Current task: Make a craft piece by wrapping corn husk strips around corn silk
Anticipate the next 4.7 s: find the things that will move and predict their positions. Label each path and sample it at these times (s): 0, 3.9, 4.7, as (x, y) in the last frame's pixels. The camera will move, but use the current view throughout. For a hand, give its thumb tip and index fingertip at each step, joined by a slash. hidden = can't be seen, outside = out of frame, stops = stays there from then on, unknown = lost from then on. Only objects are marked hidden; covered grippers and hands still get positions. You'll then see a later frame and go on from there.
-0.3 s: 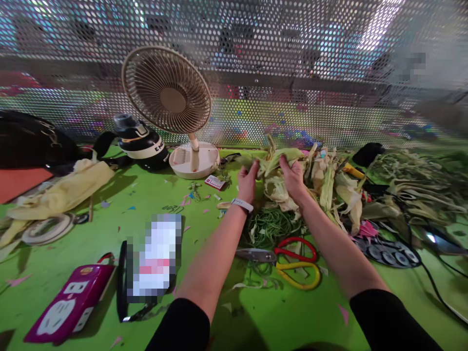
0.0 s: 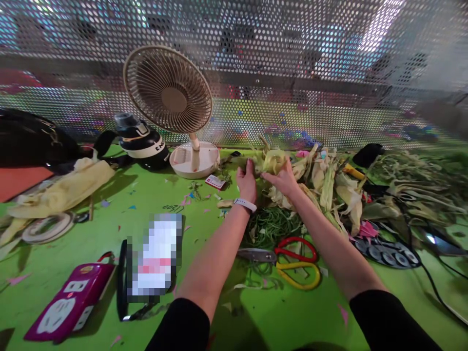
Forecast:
broad olive-green corn husk: hidden (253, 146) (267, 216)
pale green corn husk: (275, 162) (339, 179) hidden
left hand: (251, 159)/(252, 167) (233, 114)/(235, 120) (283, 188)/(277, 186)
right hand: (265, 173)/(269, 164) (312, 169)/(296, 178) (280, 181)/(281, 190)

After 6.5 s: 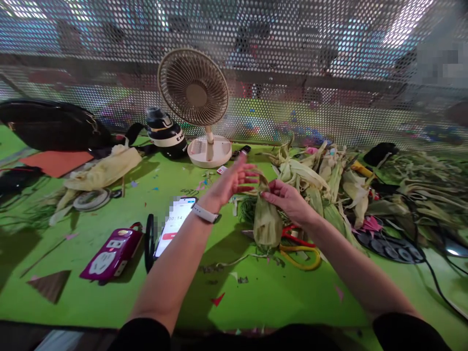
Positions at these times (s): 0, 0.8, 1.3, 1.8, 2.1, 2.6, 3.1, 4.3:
broad olive-green corn husk: (266, 216) (261, 217) (249, 206) (254, 200) (254, 195) (251, 197) (259, 195) (264, 193)
left hand: (250, 160)/(256, 170) (261, 168)/(255, 180) (255, 166)/(250, 177) (258, 164)/(253, 173) (266, 175)/(260, 177) (262, 172)/(255, 180) (257, 168)/(248, 184) (266, 193)/(264, 191)
right hand: (260, 196)/(264, 195) (263, 191)/(273, 201) (263, 197)/(264, 205) (262, 197)/(266, 202) (265, 194)/(266, 194) (331, 159)/(327, 157) (258, 195)/(262, 203) (266, 195)/(263, 193)

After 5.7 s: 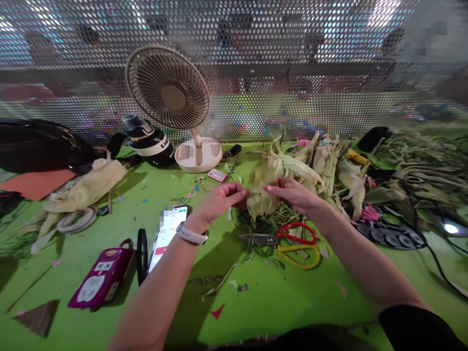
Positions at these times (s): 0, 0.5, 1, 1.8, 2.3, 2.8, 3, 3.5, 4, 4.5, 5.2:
broad olive-green corn husk: (262, 189) (271, 185) (270, 183) (257, 198) (257, 204) (258, 209) (259, 211) (258, 206) (207, 178) (251, 198) (258, 207)
left hand: (251, 194)/(246, 198) (189, 186)/(187, 197) unknown
right hand: (262, 191)/(260, 191) (270, 182)/(272, 178) (266, 184)/(266, 186) (259, 200)/(258, 197) (258, 207)/(260, 205) (259, 210)/(254, 211) (261, 210)/(258, 214) (270, 200)/(267, 202) (292, 174)/(296, 177) (262, 199)/(266, 203) (258, 202)/(258, 206)

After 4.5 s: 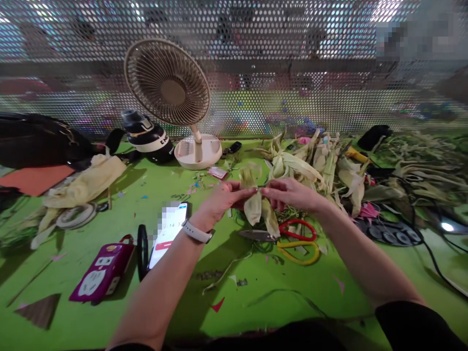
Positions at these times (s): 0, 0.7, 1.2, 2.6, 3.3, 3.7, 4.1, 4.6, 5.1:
broad olive-green corn husk: (252, 195) (259, 203) (260, 208) (203, 171) (256, 208) (258, 213) (256, 210) (244, 206) (236, 208)
left hand: (259, 191)/(256, 192) (260, 198)/(256, 200) (259, 204)/(260, 205) (203, 170)/(201, 171) (255, 190)/(258, 194) (258, 189)/(262, 191) (248, 188)/(258, 187) (240, 185)/(252, 187) (239, 186)/(246, 188)
right hand: (262, 195)/(266, 200) (258, 199)/(258, 203) (260, 203)/(255, 202) (303, 159)/(305, 165) (257, 195)/(266, 197) (256, 197)/(263, 197) (260, 194)/(256, 195) (310, 168)/(308, 170) (357, 160)/(363, 139)

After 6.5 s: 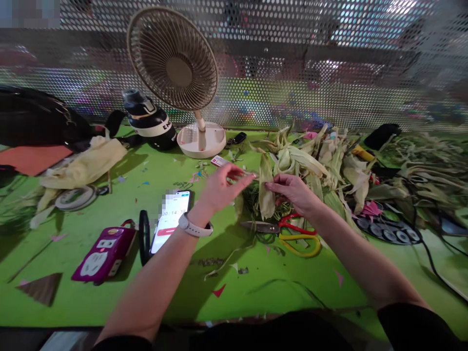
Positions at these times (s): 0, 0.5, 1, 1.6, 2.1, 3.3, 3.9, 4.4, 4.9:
short pale corn husk piece: (266, 187) (260, 197) (261, 199) (260, 210) (266, 211) (316, 172) (259, 201) stops
long pointed green corn husk: hidden hidden hidden hidden hidden hidden hidden (318, 200) (379, 214)
left hand: (254, 183)/(248, 178) (261, 197)/(261, 199) (261, 197)/(263, 201) (261, 203)/(257, 210) (260, 202)/(259, 209) (202, 162)/(205, 171) (246, 189)/(237, 194) (245, 181)/(234, 186) (265, 189)/(262, 183)
right hand: (264, 186)/(271, 188) (261, 198)/(266, 200) (262, 199)/(259, 199) (261, 206)/(265, 211) (266, 206)/(270, 209) (313, 164)/(318, 171) (261, 197)/(270, 203) (319, 192)/(331, 199) (360, 210)/(373, 212)

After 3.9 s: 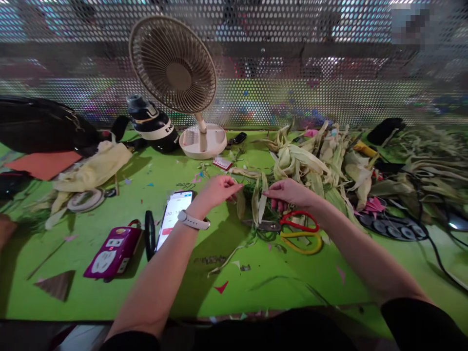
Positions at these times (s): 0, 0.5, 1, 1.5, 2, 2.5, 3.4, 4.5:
long pointed green corn husk: hidden (320, 198) (377, 210) (274, 159) (266, 173) (256, 167) (268, 176) (234, 129)
left hand: (247, 188)/(238, 194) (245, 181)/(235, 185) (264, 187)/(262, 182) (271, 186)/(270, 190) (269, 188)/(265, 192) (263, 181)/(258, 189) (264, 191)/(261, 197) (238, 121)/(234, 127)
right hand: (262, 196)/(270, 201) (320, 189)/(332, 196) (358, 206)/(372, 207) (293, 158)/(287, 169) (274, 174)/(280, 189) (271, 182)/(275, 189) (269, 190)/(279, 197) (319, 147)/(326, 153)

